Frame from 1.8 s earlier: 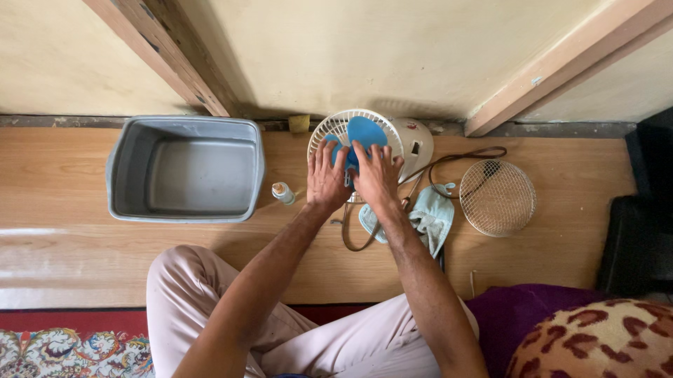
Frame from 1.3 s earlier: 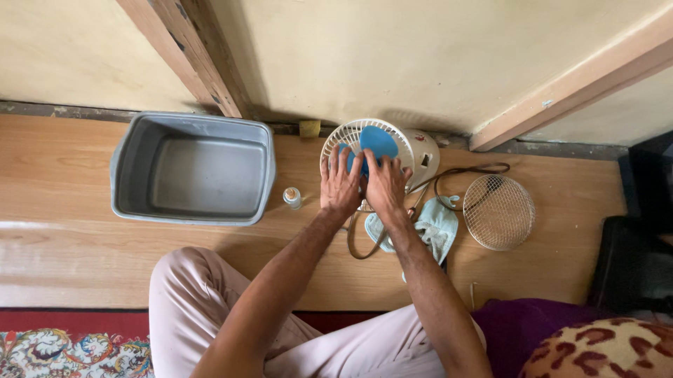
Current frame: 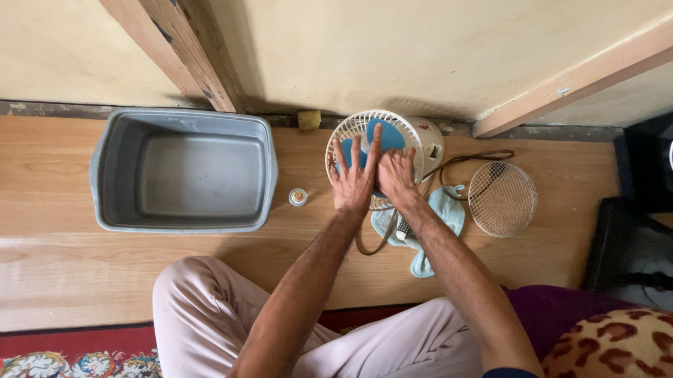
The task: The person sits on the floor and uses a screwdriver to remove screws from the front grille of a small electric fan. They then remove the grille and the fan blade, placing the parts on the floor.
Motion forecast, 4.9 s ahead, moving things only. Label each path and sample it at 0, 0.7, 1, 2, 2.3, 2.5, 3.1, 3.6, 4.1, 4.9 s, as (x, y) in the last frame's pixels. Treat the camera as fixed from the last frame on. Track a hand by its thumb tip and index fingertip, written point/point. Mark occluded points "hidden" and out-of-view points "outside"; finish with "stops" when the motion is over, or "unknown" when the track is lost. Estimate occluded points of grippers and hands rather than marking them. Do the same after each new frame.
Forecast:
blue three-bladed fan blade: (373, 158) (378, 157) (381, 157) (444, 150) (439, 174) (437, 176) (440, 174) (443, 171) (494, 166) (462, 185)
small metal retaining clip: hidden hidden hidden hidden hidden hidden hidden hidden (418, 179) (451, 195)
left hand: (365, 177)/(376, 137) (376, 176)/(385, 135) (375, 178)/(388, 137) (427, 176)/(418, 149) (440, 192)/(438, 175) (435, 195)/(434, 175) (432, 193)/(425, 190) (425, 193)/(426, 181) (423, 188)/(416, 185) (454, 202)/(451, 190)
right hand: (375, 168)/(382, 134) (385, 169)/(392, 145) (382, 166)/(390, 145) (483, 141)/(432, 150) (467, 172)/(424, 153) (461, 183)/(420, 154) (439, 177)/(427, 164) (440, 177)/(428, 162) (545, 168)/(477, 170) (510, 195)/(448, 177)

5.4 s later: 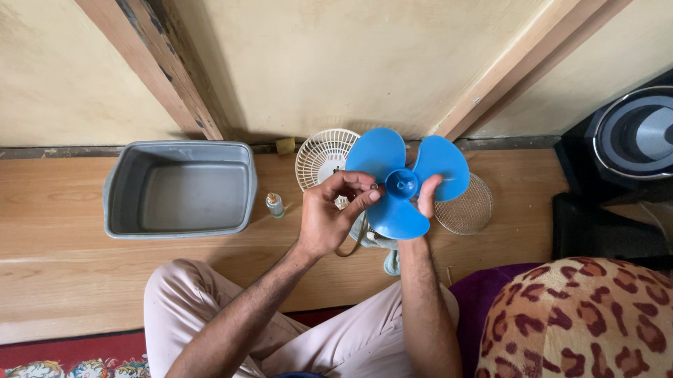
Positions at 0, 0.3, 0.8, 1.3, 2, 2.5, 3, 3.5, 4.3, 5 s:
blue three-bladed fan blade: (402, 184) (394, 189) (390, 199) (382, 202) (297, 240) (287, 234) (292, 228) (294, 232) (170, 290) (170, 290)
small metal retaining clip: (375, 187) (374, 190) (370, 193) (365, 195) (282, 200) (271, 218) (273, 226) (277, 228) (274, 237) (268, 250)
left hand: (376, 196)/(372, 182) (374, 200)/(371, 187) (364, 201)/(370, 188) (359, 203)/(363, 192) (276, 204)/(278, 196) (265, 219)/(269, 211) (269, 228)/(272, 219) (274, 231)/(277, 222) (265, 249)/(251, 244) (260, 259)/(233, 271)
right hand: (440, 183)/(393, 175) (432, 186)/(387, 176) (403, 200)/(378, 184) (392, 199)/(385, 170) (317, 246)/(314, 223) (309, 236)/(305, 215) (316, 229)/(312, 208) (317, 234)/(315, 209) (287, 236)/(284, 225) (283, 250)/(282, 239)

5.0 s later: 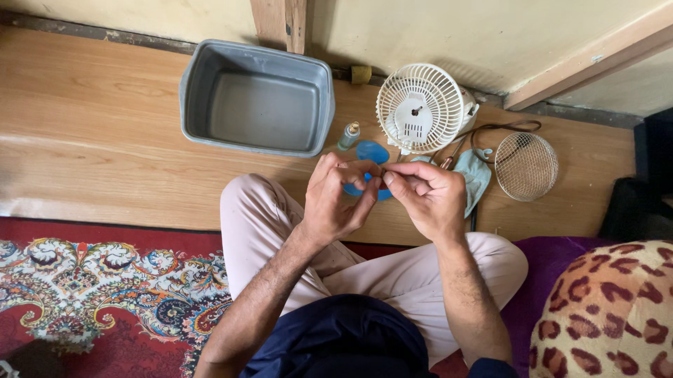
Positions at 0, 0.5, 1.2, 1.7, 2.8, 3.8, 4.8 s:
left hand: (375, 179)/(359, 182) (379, 177)/(348, 194) (380, 174)/(359, 194) (385, 176)/(363, 191) (373, 174)/(349, 181) (375, 169)/(355, 169) (381, 179)/(377, 169)

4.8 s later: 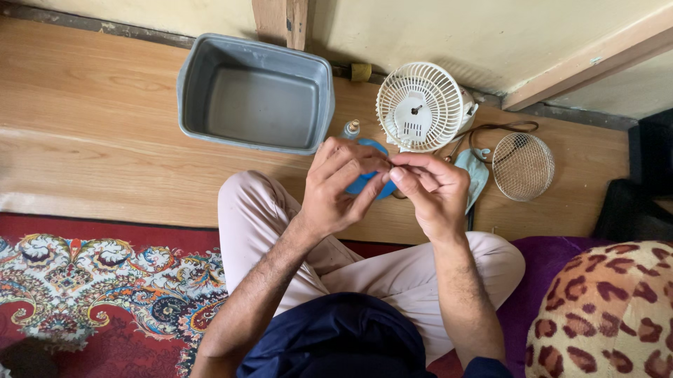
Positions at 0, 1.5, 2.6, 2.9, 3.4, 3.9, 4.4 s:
small metal retaining clip: (390, 169) (381, 169) (362, 162) (357, 161) hidden hidden hidden
left hand: (386, 177)/(383, 167) (377, 179)/(372, 170) (359, 170)/(356, 162) (351, 166)/(348, 157) (341, 172)/(341, 164) (343, 183)/(347, 172) (347, 191)/(353, 183)
right hand: (397, 172)/(395, 158) (386, 175)/(383, 168) (369, 164)/(365, 159) (365, 158)/(362, 154) (353, 158)/(354, 154) (357, 158)/(358, 154) (377, 161)/(378, 157)

